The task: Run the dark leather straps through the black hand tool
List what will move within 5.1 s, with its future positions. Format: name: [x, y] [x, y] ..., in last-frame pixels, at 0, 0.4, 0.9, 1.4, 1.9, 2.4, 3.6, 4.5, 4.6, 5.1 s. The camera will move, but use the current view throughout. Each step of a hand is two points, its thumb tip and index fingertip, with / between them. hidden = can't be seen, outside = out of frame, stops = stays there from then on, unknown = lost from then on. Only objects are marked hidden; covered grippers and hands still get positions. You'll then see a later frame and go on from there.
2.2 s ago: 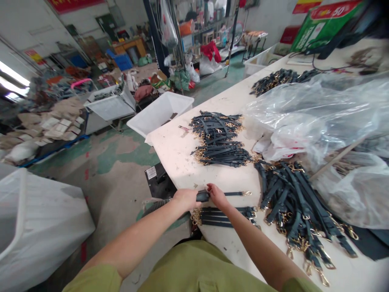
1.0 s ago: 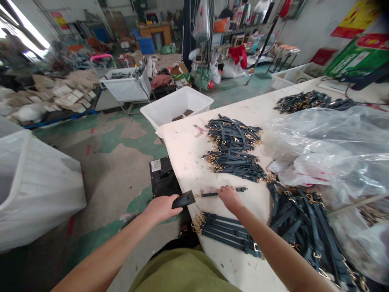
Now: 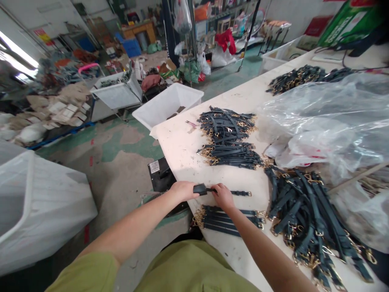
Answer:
black hand tool: [195, 194] [203, 189] [182, 199] [193, 196] [185, 190] [174, 201] [180, 205] [200, 180] [205, 180] [194, 193]
dark leather strap with gold hardware: [227, 192] [228, 192] [223, 197] [225, 198] [224, 204] stops
right hand: [214, 192]/[212, 189] [214, 193]/[212, 189] [210, 195]/[210, 195] [213, 198]/[210, 195] [228, 167]/[226, 164] [218, 186]/[217, 184] [205, 178]/[210, 179] [218, 180]/[217, 180] [218, 180]/[218, 180] [219, 191]/[218, 189]

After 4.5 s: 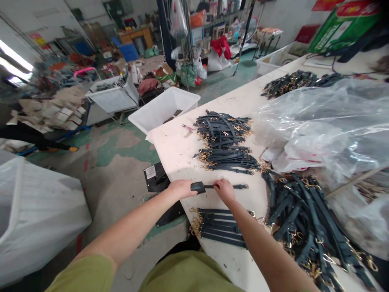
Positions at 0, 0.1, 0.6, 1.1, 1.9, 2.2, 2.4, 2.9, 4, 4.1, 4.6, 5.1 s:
black hand tool: [198, 187] [202, 187] [192, 201] [201, 199] [182, 202] [193, 197] [198, 196] [193, 201] [178, 200] [178, 203] [199, 192] [190, 195]
dark leather strap with gold hardware: [222, 187] [225, 187] [222, 196] [224, 197] [217, 191] [216, 191] [219, 190] [221, 198] [223, 207] [223, 207] hidden hidden
dark leather strap with gold hardware: hidden hidden hidden hidden hidden hidden hidden hidden [233, 174] [227, 186] [224, 197] [222, 199]
left hand: [201, 194]/[195, 188] [202, 193]/[196, 188] [191, 210]/[189, 201] [199, 207]/[195, 199] [182, 211]/[179, 204] [195, 204]/[190, 198] [195, 204]/[190, 198] [191, 212]/[188, 204] [177, 209]/[175, 201] [176, 213]/[175, 205] [195, 201]/[192, 194] [190, 202]/[188, 196]
right hand: [216, 186]/[216, 186] [216, 186]/[216, 186] [217, 198]/[216, 196] [219, 199]/[217, 197] [215, 193]/[214, 191] [215, 193]/[214, 191] [215, 193]/[215, 190] [214, 200]/[214, 198] [227, 174]/[226, 174] [222, 184]/[221, 183] [214, 195]/[211, 191] [214, 198]/[213, 196]

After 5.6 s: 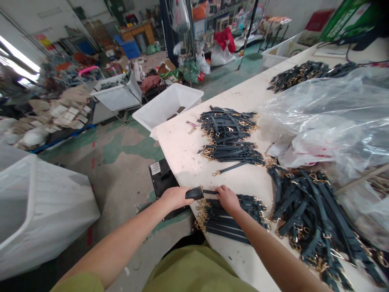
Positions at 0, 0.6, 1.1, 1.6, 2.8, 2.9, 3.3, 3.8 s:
black hand tool: [194, 193] [201, 192] [186, 191] [186, 201] [192, 191] [187, 195] [181, 205] [182, 206]
left hand: [196, 200]/[192, 195] [202, 199]/[197, 194] [185, 199]/[182, 192] [184, 211]/[181, 203] [194, 201]/[190, 193] [186, 204]/[183, 197] [180, 215]/[177, 206] [181, 216]/[178, 208]

